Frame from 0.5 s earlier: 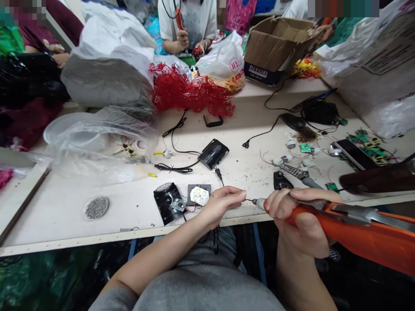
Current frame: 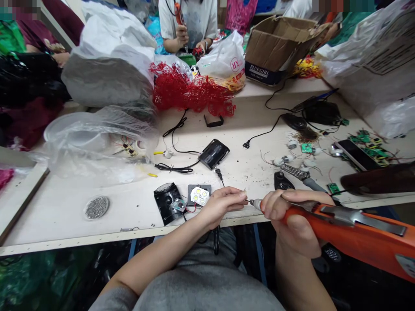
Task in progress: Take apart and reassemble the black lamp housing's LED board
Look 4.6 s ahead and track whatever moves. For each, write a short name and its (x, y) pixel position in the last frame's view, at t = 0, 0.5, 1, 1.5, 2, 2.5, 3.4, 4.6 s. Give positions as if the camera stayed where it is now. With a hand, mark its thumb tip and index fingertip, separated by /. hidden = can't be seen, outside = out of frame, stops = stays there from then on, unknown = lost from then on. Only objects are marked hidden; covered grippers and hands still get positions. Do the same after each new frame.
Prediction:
orange electric screwdriver: (347, 232) (346, 230) (342, 233) (337, 230) (332, 229) (328, 226) (239, 196) (224, 188)
small black round disc: hidden hidden hidden hidden hidden (239, 195) (200, 197) (201, 197)
left hand: (251, 192)/(245, 196) (249, 192)/(245, 196) (249, 194)/(243, 196) (250, 196)/(242, 197) (250, 200)/(241, 197) (249, 202)/(239, 196) (203, 203)/(203, 188) (204, 204)/(204, 191)
right hand: (293, 217)/(291, 198) (287, 215)/(287, 197) (289, 218)/(285, 199) (286, 219)/(282, 199) (286, 219)/(281, 198) (284, 216)/(280, 197) (213, 198)/(212, 181) (196, 189)/(197, 178)

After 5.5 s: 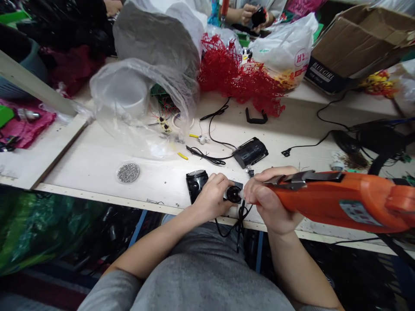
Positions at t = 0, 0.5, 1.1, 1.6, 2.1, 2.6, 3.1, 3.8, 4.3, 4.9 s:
orange electric screwdriver: (334, 199) (346, 199) (327, 158) stops
open black lamp housing with cord: (196, 183) (196, 183) (196, 183) (196, 183) (203, 190) (210, 183) (206, 184) stops
white LED board with motor: (231, 197) (231, 196) (226, 185) (223, 184) (212, 185) (218, 177) (208, 179) (205, 179) (200, 177) (202, 175)
small black round disc: (234, 194) (235, 193) (227, 180) (224, 177) (214, 177) hidden hidden hidden hidden hidden
left hand: (233, 200)/(235, 187) (236, 202)/(235, 187) (238, 193)/(223, 181) (220, 186)/(215, 170) (204, 203)/(198, 187) (217, 198)/(205, 174) (210, 200)/(206, 184) (212, 200)/(200, 190) (213, 198)/(202, 183) (213, 198)/(200, 192)
right hand: (258, 190)/(260, 178) (281, 185)/(279, 172) (268, 191)/(281, 186) (235, 188)/(228, 188) (224, 185)/(226, 186) (229, 180)/(231, 181) (219, 179)/(219, 181) (213, 179)/(216, 179) (209, 180)/(213, 181) (211, 176)/(213, 177)

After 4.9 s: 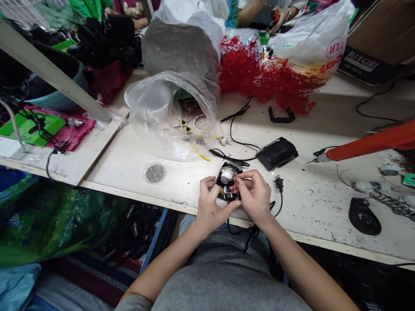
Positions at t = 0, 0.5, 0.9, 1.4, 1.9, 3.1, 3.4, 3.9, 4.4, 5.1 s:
left hand: (238, 200)/(224, 194) (232, 201)/(229, 196) (226, 194)/(221, 193) (225, 196)/(219, 196) (227, 198)/(221, 195) (232, 200)/(227, 194) (232, 198)/(225, 192) (231, 199)/(225, 194) (230, 200)/(224, 194) (224, 195)/(216, 194)
right hand: (237, 177)/(238, 178) (239, 179)/(245, 180) (236, 175)/(242, 176) (240, 175)/(240, 176) (239, 179)/(238, 181) (240, 183)/(239, 186) (240, 181)/(237, 181) (238, 179)/(232, 178) (238, 180)/(231, 183) (238, 178)/(225, 176)

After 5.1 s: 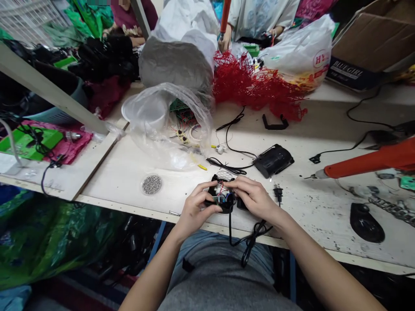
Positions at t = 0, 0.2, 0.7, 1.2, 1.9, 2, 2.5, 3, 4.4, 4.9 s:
left hand: (222, 207)/(214, 206) (223, 206)/(214, 204) (227, 206)/(217, 204) (230, 208)/(222, 206) (221, 210)/(220, 201) (216, 209)/(214, 193) (210, 191)/(212, 189) (215, 183)/(211, 192) (216, 184)/(208, 192) (210, 208)/(205, 201)
right hand: (236, 188)/(222, 186) (236, 187)/(223, 186) (237, 187)/(226, 187) (237, 187)/(228, 188) (229, 189)/(225, 191) (230, 189)/(227, 192) (228, 190)/(227, 192) (226, 189)/(227, 195) (223, 189)/(225, 196) (234, 213)/(229, 209)

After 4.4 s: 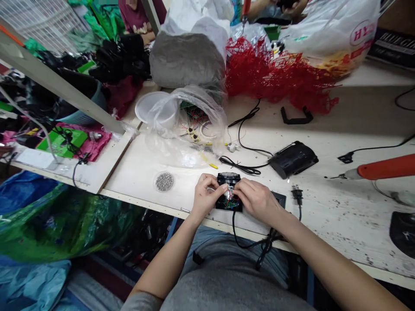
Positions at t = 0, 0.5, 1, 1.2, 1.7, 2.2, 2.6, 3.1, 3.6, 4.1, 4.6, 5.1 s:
left hand: (227, 183)/(218, 191) (220, 208)/(216, 200) (225, 209)/(223, 204) (226, 209)/(224, 203) (228, 207)/(226, 200) (229, 208)/(234, 204) (232, 207)/(237, 202) stops
right hand: (234, 189)/(236, 196) (246, 215)/(241, 210) (243, 206)/(233, 201) (238, 202)/(233, 203) (239, 201)/(234, 204) (246, 210)/(241, 195) (256, 212)/(249, 201) (253, 200)/(245, 200) (254, 206)/(245, 205) (250, 199)/(238, 192) (251, 200)/(241, 196) (249, 197)/(245, 202)

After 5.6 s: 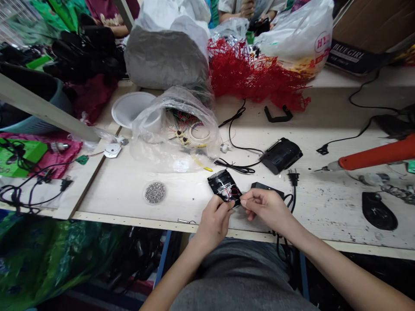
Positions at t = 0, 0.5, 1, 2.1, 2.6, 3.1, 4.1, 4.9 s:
black housing cover: (281, 155) (281, 155) (281, 155) (281, 155) (281, 155) (281, 155) (281, 155) (257, 176)
left hand: (230, 209)/(235, 204) (230, 209)/(235, 204) (227, 208)/(231, 204) (222, 208)/(231, 203) (224, 209)/(228, 198) (224, 210)/(232, 199) (222, 207)/(231, 199) (227, 214)/(200, 175)
right hand: (240, 200)/(241, 204) (248, 205)/(239, 203) (243, 213)/(237, 207) (241, 207)/(235, 214) (241, 196)/(234, 195) (233, 204)/(227, 203) (254, 187)/(249, 185) (257, 191)/(263, 154)

